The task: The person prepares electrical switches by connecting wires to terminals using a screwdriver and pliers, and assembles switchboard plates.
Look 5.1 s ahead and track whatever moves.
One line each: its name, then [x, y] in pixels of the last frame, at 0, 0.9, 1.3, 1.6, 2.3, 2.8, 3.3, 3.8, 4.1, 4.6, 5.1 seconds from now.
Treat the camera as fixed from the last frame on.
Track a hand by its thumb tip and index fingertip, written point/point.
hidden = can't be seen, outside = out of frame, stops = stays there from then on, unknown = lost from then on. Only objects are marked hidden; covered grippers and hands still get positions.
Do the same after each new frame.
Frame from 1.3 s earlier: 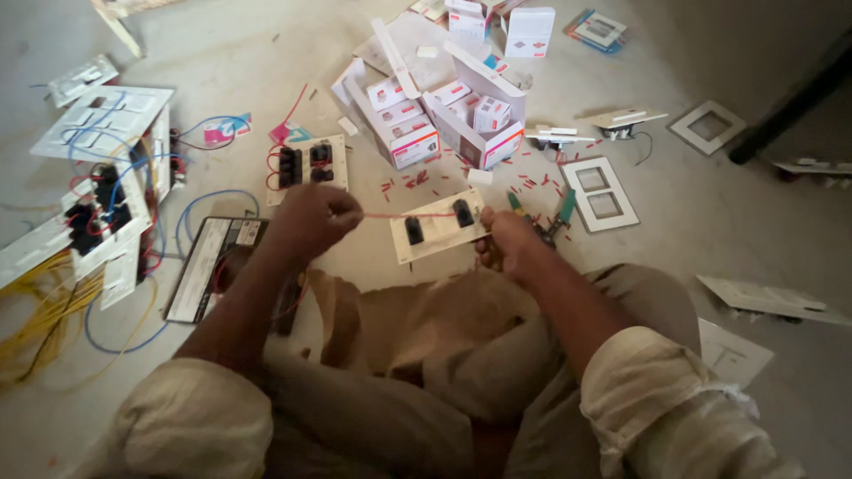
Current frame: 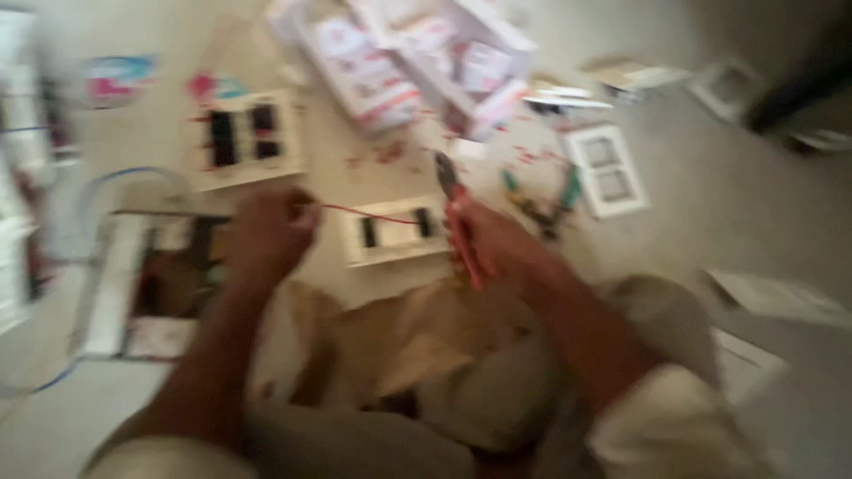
red-handled pliers: [457, 220] [370, 269] [365, 268] [365, 272] [364, 267] [372, 265] [375, 264] [375, 265] [384, 260] [498, 204] [485, 192]
short red wire: [370, 214] [393, 228] [394, 228] [395, 232] [395, 228] [399, 227] [401, 226] [398, 224] [416, 221] stops
white plate with two black switches: [397, 230] [397, 230] [397, 230] [397, 230] [397, 230] [397, 230] [397, 230] [397, 230] [397, 230] [406, 236] [416, 219]
left hand: [318, 209]/[309, 206] [322, 231]/[319, 206] [324, 230]/[327, 206] [328, 231]/[328, 203] [330, 227]/[331, 199] [333, 223]/[336, 190] [333, 221]/[336, 191] [332, 221]/[339, 190] [289, 213]/[289, 185] [378, 279]/[368, 201] [392, 238]/[378, 214]
right hand: [451, 201]/[446, 218] [376, 304]/[368, 302] [368, 304]/[369, 312] [371, 303]/[368, 307] [369, 301]/[362, 297] [364, 283]/[361, 293] [367, 288]/[362, 286] [365, 289]/[367, 297] [382, 296]/[372, 284] [490, 231]/[511, 215] [569, 215]/[587, 178]

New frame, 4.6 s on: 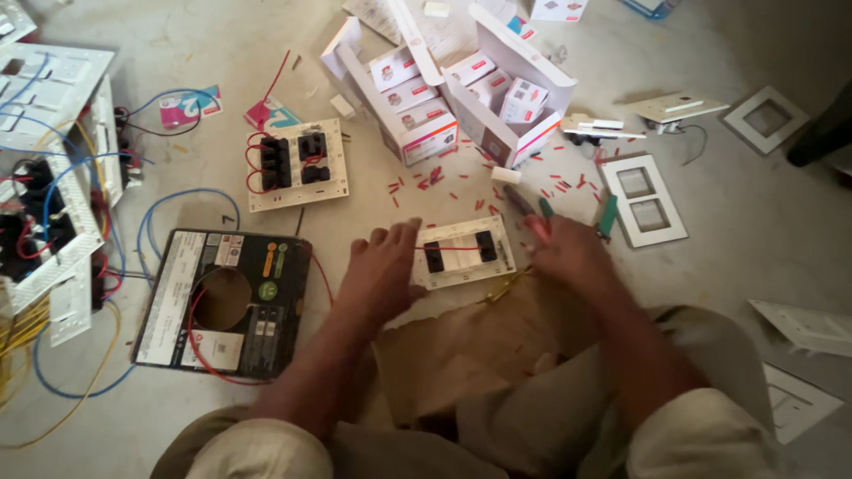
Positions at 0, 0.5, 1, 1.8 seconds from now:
red-handled pliers: [535, 224] [522, 211] stops
white plate with two black switches: [461, 253] [464, 235] [472, 238] [499, 227]
assembled white switchboard plate: [805, 329] [805, 329] [745, 334] outside
left hand: [420, 293]/[414, 218] [434, 253]/[422, 230] [453, 261]/[435, 239] [783, 369]/[774, 321]
right hand: [528, 250]/[549, 235] [611, 237]/[629, 201] [742, 380]/[736, 338] [796, 335]/[819, 271]

